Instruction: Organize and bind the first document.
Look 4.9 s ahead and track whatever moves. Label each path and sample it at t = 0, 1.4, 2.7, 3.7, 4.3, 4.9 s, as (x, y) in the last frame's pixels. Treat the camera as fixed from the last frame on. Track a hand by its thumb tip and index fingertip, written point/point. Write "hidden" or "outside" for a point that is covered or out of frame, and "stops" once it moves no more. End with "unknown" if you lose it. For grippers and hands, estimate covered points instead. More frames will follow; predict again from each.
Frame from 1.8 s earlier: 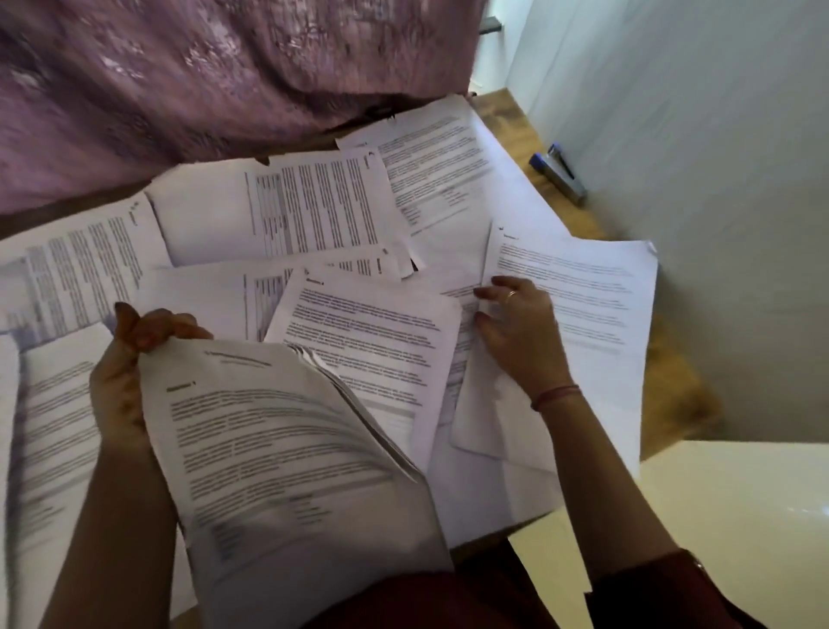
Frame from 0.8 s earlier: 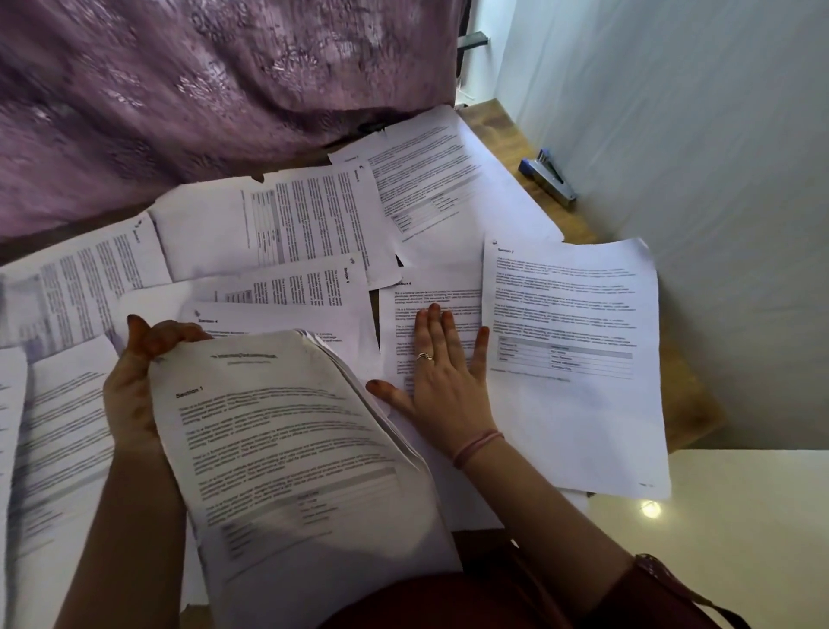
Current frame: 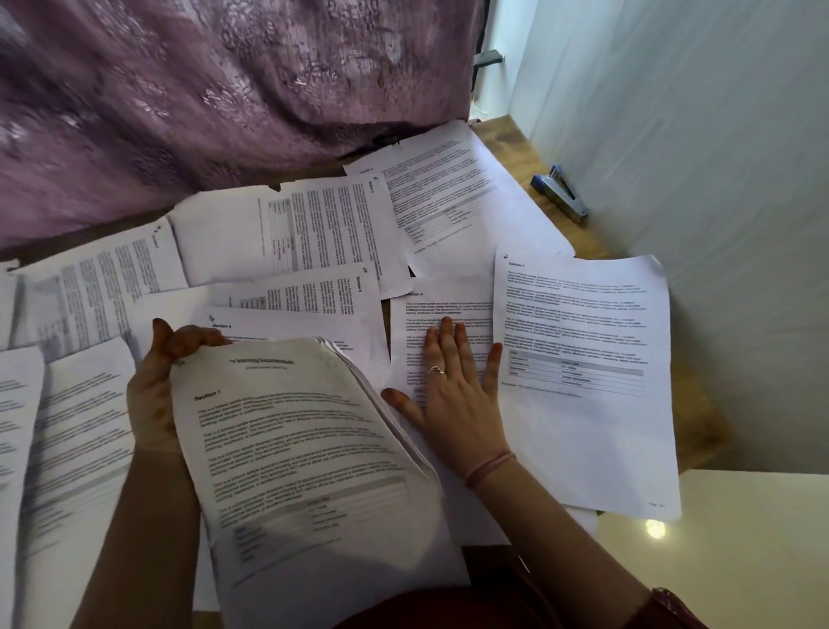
stack of Internship Documentation pages: (317, 480) (173, 594) outside outside outside outside
printed Section 4 sheet: (291, 328) (291, 422) (394, 361) stops
printed text sheet: (443, 389) (451, 351) stops
printed Section 5 sheet: (101, 288) (101, 288) (101, 288) (34, 264) outside outside
left hand: (173, 316)/(187, 345) outside outside outside outside outside
right hand: (386, 387)/(432, 319) (321, 390)/(372, 321) (57, 448)/(59, 429) (106, 202)/(116, 201) unknown

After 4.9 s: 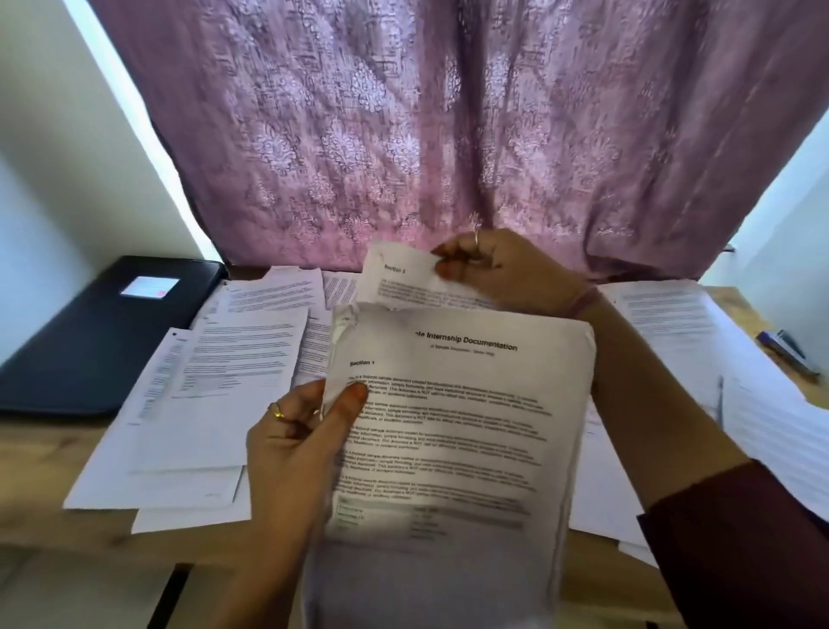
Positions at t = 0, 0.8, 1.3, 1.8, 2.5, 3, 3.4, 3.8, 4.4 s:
stack of Internship Documentation pages: (447, 473) (367, 417) (391, 385) (419, 364) (428, 362) (429, 364) (400, 374) (377, 420) (359, 428)
left hand: (361, 394)/(356, 383) (320, 352)/(323, 347) (349, 342)/(353, 343) (372, 346)/(371, 351) (381, 346)/(378, 348) (382, 343)/(381, 345) (355, 335)/(357, 335) (326, 362)/(325, 349) (327, 330)/(332, 341)
right hand: (438, 269)/(426, 260) (371, 311)/(363, 311) unknown

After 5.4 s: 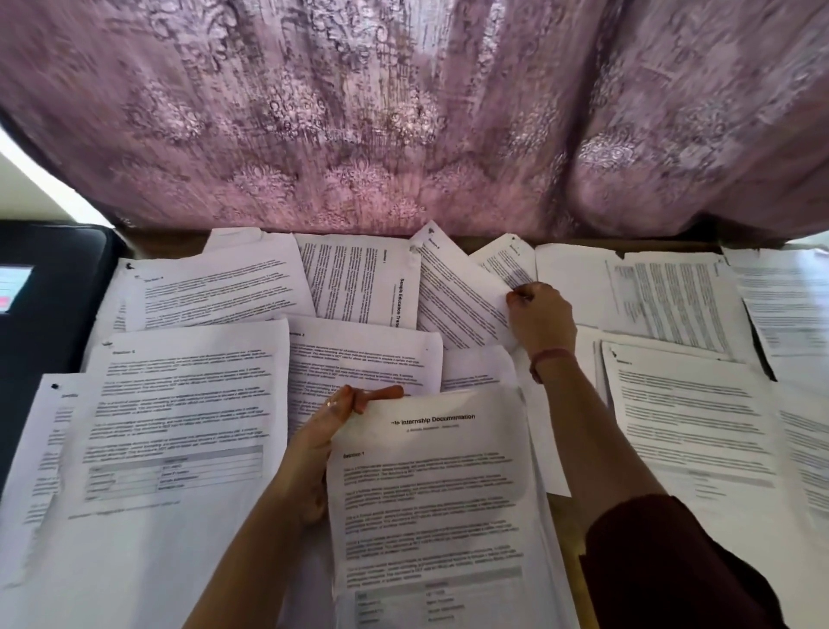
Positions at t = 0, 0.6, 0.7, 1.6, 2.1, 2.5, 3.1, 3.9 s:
stack of Internship Documentation pages: (440, 519) (438, 505) (439, 499) (445, 541) (461, 592) (465, 592) (451, 567) (435, 523)
printed sheet with punched corner: (460, 298) (458, 297) (459, 296) (461, 280) stops
printed Section 2 sheet: (477, 368) (477, 368) (477, 368) (479, 400) (529, 443) (535, 450) (491, 381) (491, 381)
printed Section 2 sheet: (350, 376) (350, 376) (350, 376) (350, 376) (350, 376) (350, 376) (356, 395) (412, 352)
left hand: (353, 382)/(381, 395) (345, 379)/(358, 415) (341, 382)/(354, 418) (354, 417)/(361, 434) (344, 413)/(356, 463) (348, 412)/(379, 458) (304, 408)/(339, 449) (290, 391)/(316, 440)
right hand: (513, 291)/(514, 292) (509, 293)/(514, 295) (508, 297)/(512, 295) (489, 380)/(509, 371) (595, 378)/(593, 378) (594, 379)/(592, 378) (406, 407)/(423, 380) (543, 372)/(487, 382)

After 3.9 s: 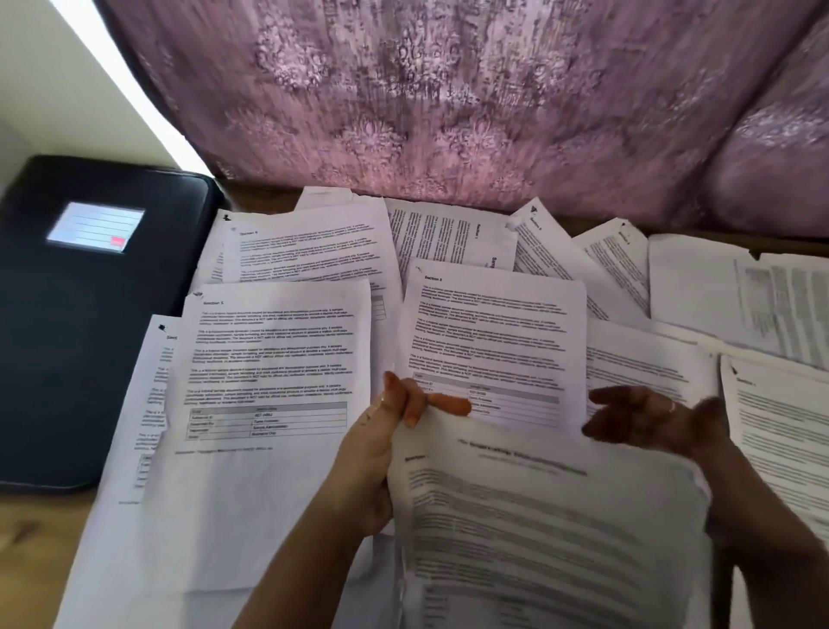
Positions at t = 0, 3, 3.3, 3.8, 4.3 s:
stack of Internship Documentation pages: (544, 538) (363, 346) (359, 349) (390, 356) (427, 463)
printed Section 6 sheet: (311, 249) (303, 239) (299, 237) (285, 228) (283, 515)
left hand: (394, 369)/(413, 424) (262, 276)/(233, 246) (260, 274)/(234, 246) (243, 278)/(271, 227) (289, 356)/(304, 333)
right hand: (687, 392)/(591, 385) (375, 331)/(368, 334) (374, 334)/(370, 338) (379, 326)/(358, 317) (345, 288)/(346, 260)

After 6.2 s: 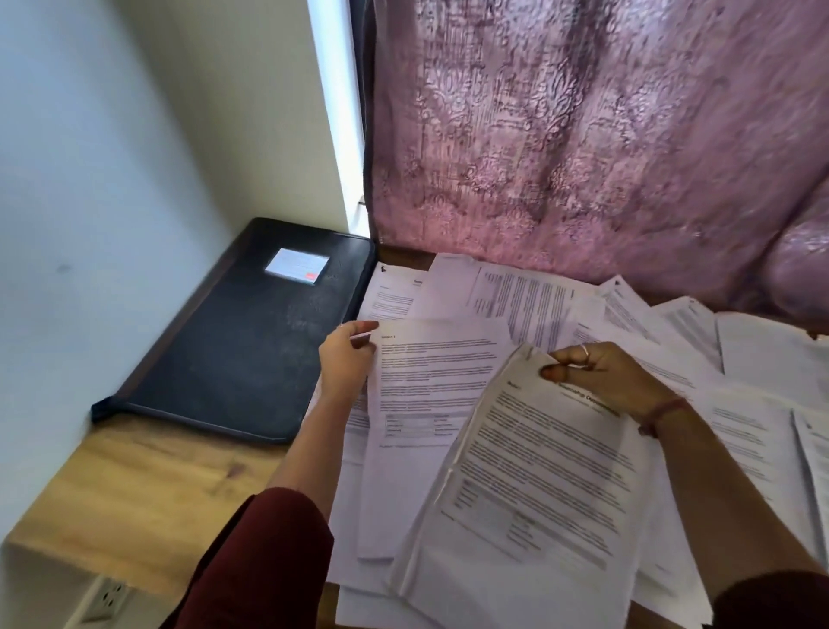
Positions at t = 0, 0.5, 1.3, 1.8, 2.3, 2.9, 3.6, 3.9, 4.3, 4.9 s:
stack of Internship Documentation pages: (531, 499) (559, 446) (601, 438) (612, 459) (728, 544) outside outside outside outside outside
printed Section 3 sheet: (427, 421) (400, 408) (400, 408) (400, 408) (400, 408) (400, 408) hidden hidden hidden hidden
left hand: (369, 343)/(374, 326) (522, 370)/(511, 366) (564, 392)/(561, 354) (565, 408)/(566, 414) (683, 465)/(668, 449) outside outside outside outside outside
right hand: (544, 375)/(533, 364) (551, 356)/(543, 349) (577, 372)/(563, 357) (594, 373)/(585, 366) (706, 417)/(686, 389) outside outside outside outside outside

